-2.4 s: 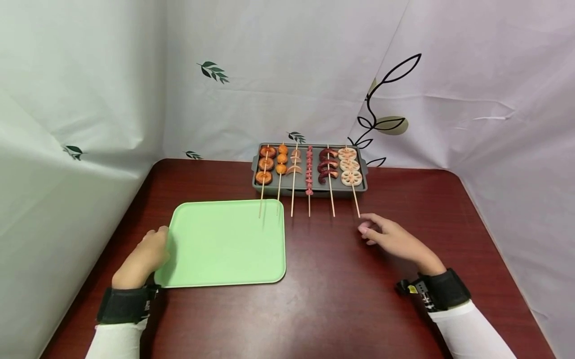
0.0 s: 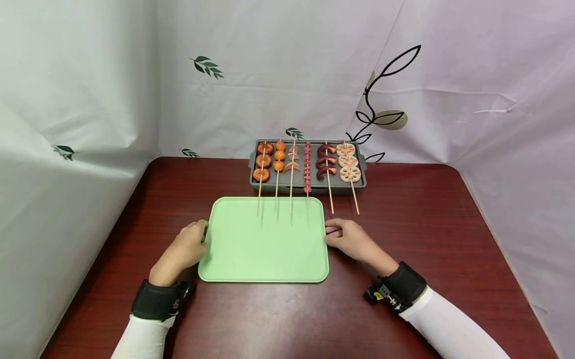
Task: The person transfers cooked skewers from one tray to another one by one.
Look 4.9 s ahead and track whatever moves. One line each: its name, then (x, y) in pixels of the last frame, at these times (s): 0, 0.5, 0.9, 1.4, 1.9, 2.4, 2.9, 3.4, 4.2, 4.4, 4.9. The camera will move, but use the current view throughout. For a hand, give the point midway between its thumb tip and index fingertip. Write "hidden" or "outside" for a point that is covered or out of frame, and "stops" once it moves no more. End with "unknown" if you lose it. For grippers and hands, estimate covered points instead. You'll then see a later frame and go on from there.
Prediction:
light green tray: (266, 239) (272, 240) (280, 241) (291, 241) (299, 241) stops
left hand: (204, 237) (211, 236) (221, 234) (232, 233) (242, 233) (243, 232) (244, 232) (245, 230) (254, 196) (257, 196) (262, 195)
right hand: (327, 232) (332, 234) (340, 236) (352, 237) (360, 237) stops

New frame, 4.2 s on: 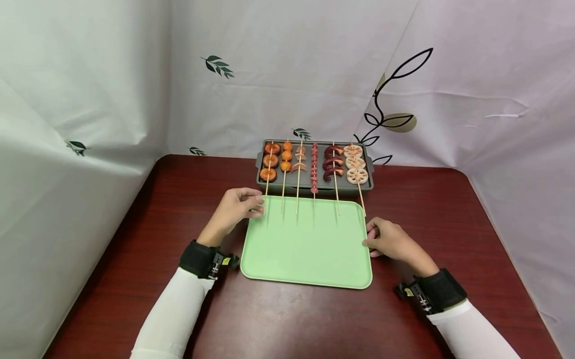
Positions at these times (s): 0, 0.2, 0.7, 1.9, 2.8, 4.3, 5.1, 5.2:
mushroom skewer: (270, 165) (270, 165) (270, 164) (268, 163) (264, 184) (262, 223) stops
left hand: (261, 196) (263, 195) (268, 195) (266, 204) (262, 233) (257, 271) stops

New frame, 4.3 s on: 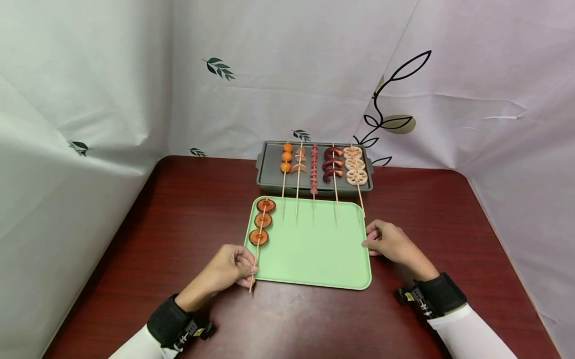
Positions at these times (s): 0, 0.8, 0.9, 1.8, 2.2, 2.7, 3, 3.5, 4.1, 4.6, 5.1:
left hand: (257, 271) (253, 273) (253, 273) (248, 243) (254, 215) (262, 197) (270, 194) (278, 197) (285, 197) stops

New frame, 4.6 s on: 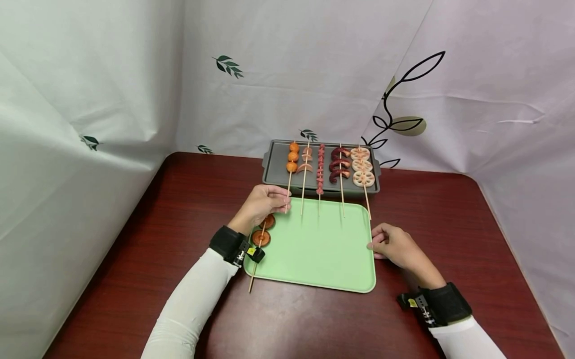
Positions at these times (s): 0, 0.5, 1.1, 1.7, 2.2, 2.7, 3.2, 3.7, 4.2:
orange ball skewer: (293, 160) (291, 158) (293, 164) (286, 173) (283, 183) (280, 195) (281, 205) (282, 214) (282, 224)
left hand: (291, 198) (290, 201) (289, 212) (282, 224) (276, 237) (270, 252) (268, 265) (269, 274) (270, 280)

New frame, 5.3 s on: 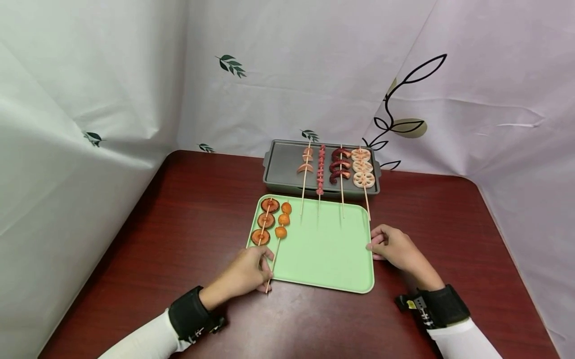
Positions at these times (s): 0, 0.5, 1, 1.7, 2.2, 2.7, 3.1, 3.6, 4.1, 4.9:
left hand: (272, 271) (271, 265) (273, 264) (266, 224) (269, 198) (286, 191) (298, 196) (303, 195) (305, 197) (297, 211)

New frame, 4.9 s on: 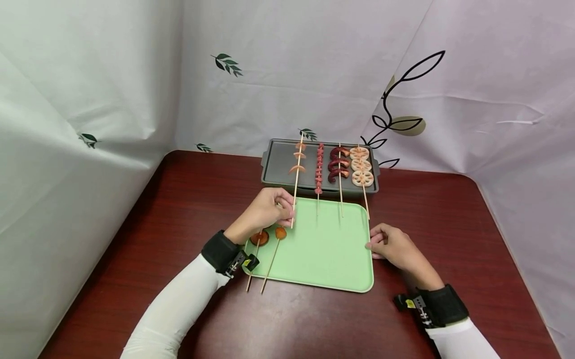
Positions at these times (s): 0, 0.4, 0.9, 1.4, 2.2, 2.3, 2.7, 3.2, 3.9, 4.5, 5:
shrimp skewer: (298, 163) (300, 172) (299, 189) (300, 204) (298, 223) stops
left hand: (295, 210) (291, 225) (289, 242) (290, 259) (289, 275) (289, 275) (290, 272) (290, 267) (295, 264) (274, 228) (253, 207)

